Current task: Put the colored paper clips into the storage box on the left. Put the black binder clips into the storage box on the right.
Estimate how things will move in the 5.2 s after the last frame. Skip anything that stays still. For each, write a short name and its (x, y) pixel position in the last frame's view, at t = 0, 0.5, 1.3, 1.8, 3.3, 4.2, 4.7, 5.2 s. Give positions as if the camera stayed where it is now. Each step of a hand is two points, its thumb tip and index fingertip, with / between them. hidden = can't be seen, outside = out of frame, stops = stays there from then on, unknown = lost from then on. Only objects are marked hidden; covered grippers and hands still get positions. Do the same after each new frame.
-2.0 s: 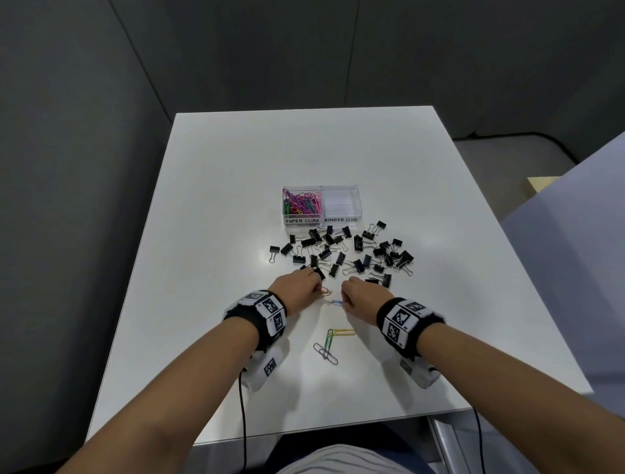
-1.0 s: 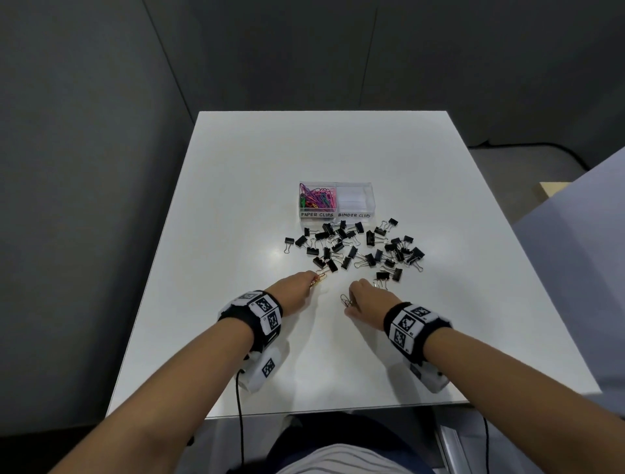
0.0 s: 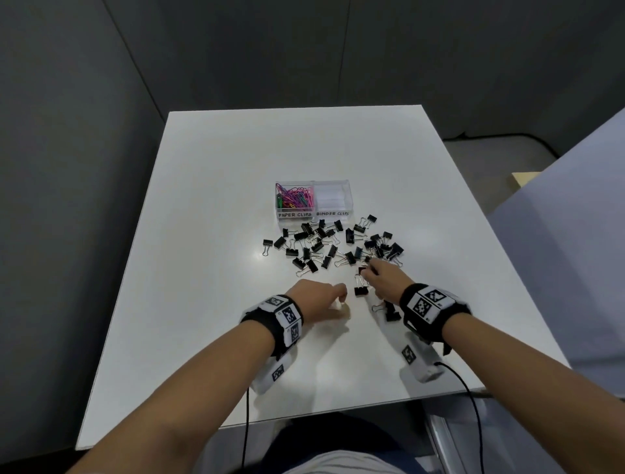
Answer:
yellow paper clip: (345, 309) (343, 284) hidden hidden hidden hidden hidden hidden
left hand: (343, 305)/(341, 293) (336, 292)/(328, 287) (262, 242)/(243, 246) (288, 200)/(289, 193) (302, 263)/(294, 230) (312, 267)/(309, 252) (312, 258)/(310, 248) (311, 207)/(311, 204)
right hand: (362, 268)/(371, 278) (369, 262)/(361, 261) (291, 193)/(283, 182) (376, 224)/(387, 206) (351, 255)/(355, 239) (357, 262)/(348, 253) (356, 254)/(351, 246) (331, 188)/(324, 177)

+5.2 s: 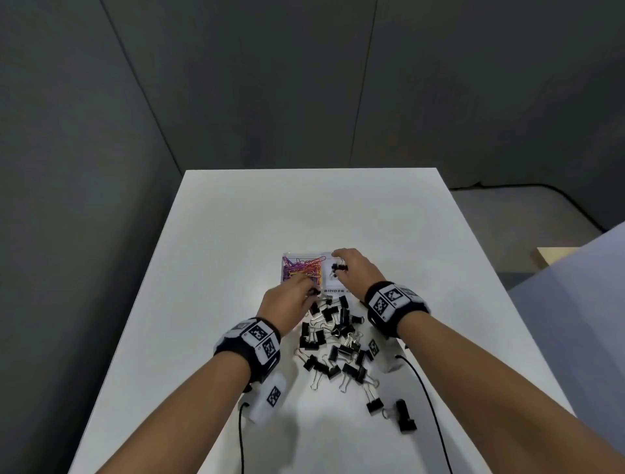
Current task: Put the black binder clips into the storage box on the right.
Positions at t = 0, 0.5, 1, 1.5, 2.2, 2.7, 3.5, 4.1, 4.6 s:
left hand: (317, 291)/(318, 284) (341, 279)/(343, 275) (314, 320)/(323, 300) (316, 321)/(318, 297) (311, 317)/(315, 314) (323, 323)/(325, 307) (323, 264)/(330, 249) (343, 277)/(344, 267) (342, 347)/(349, 321)
right hand: (339, 268)/(333, 253) (380, 300)/(368, 283) (373, 315)/(376, 316) (378, 320)/(365, 301) (363, 323)/(363, 320) (348, 323)/(350, 310) (347, 262)/(346, 258) (361, 349)/(352, 321) (366, 351)/(361, 321)

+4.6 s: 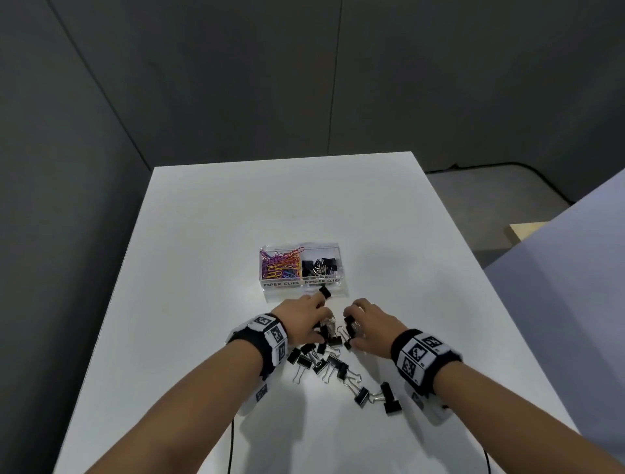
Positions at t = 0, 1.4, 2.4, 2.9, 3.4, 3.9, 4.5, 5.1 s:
black binder clip: (387, 392) (387, 392) (387, 392) (384, 388) (353, 396) stops
black binder clip: hidden hidden hidden hidden (307, 341) (297, 329) (297, 326) (306, 328)
left hand: (325, 337)/(331, 311) (315, 315)/(320, 311) (316, 258)/(327, 247) (309, 368)/(310, 323) (304, 346)/(303, 331) (285, 317)/(292, 299) (294, 339)/(282, 319) (297, 332)/(295, 321)
right hand: (348, 339)/(343, 310) (348, 322)/(345, 319) (354, 297)/(347, 293) (376, 410)/(364, 344) (355, 350)/(355, 339) (367, 326)/(356, 317) (340, 347)/(351, 340) (334, 350)/(343, 346)

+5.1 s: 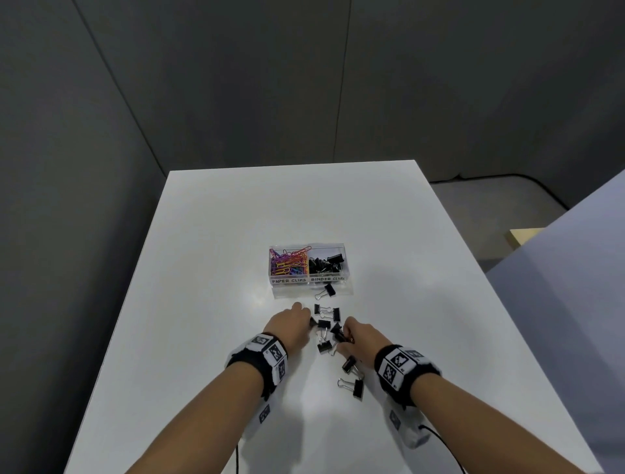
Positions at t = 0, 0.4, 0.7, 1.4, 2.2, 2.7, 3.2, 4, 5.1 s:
black binder clip: (312, 323) (310, 313) (303, 320) (309, 286) (335, 259) hidden hidden hidden hidden
left hand: (303, 326)/(302, 316) (298, 318)/(309, 300) (302, 325)/(307, 310) (315, 290)/(320, 275) (332, 260)/(337, 248) (325, 305)/(332, 295) (314, 312)/(321, 301) (301, 311)/(309, 314) (294, 334)/(290, 334)
right hand: (339, 343)/(348, 339) (342, 338)/(340, 322) (343, 330)/(339, 315) (346, 252)/(345, 258) (363, 290)/(360, 290) (337, 327)/(345, 305) (356, 315)/(349, 306) (346, 318)/(348, 304) (351, 364)/(359, 349)

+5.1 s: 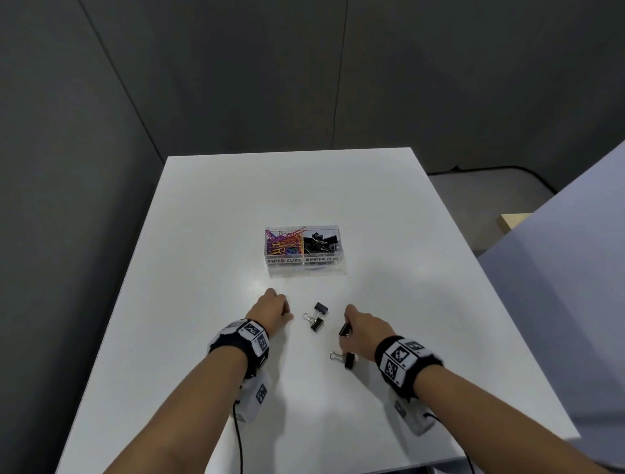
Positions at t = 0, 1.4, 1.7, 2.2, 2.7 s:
left hand: (289, 311)/(286, 312) (315, 320)/(305, 309) (305, 312)/(301, 304) (297, 283)/(293, 275) (306, 273)/(304, 265)
right hand: (343, 338)/(351, 324) (323, 317)/(314, 302) (337, 304)/(338, 305) (332, 236)/(321, 232) (339, 233)/(333, 219)

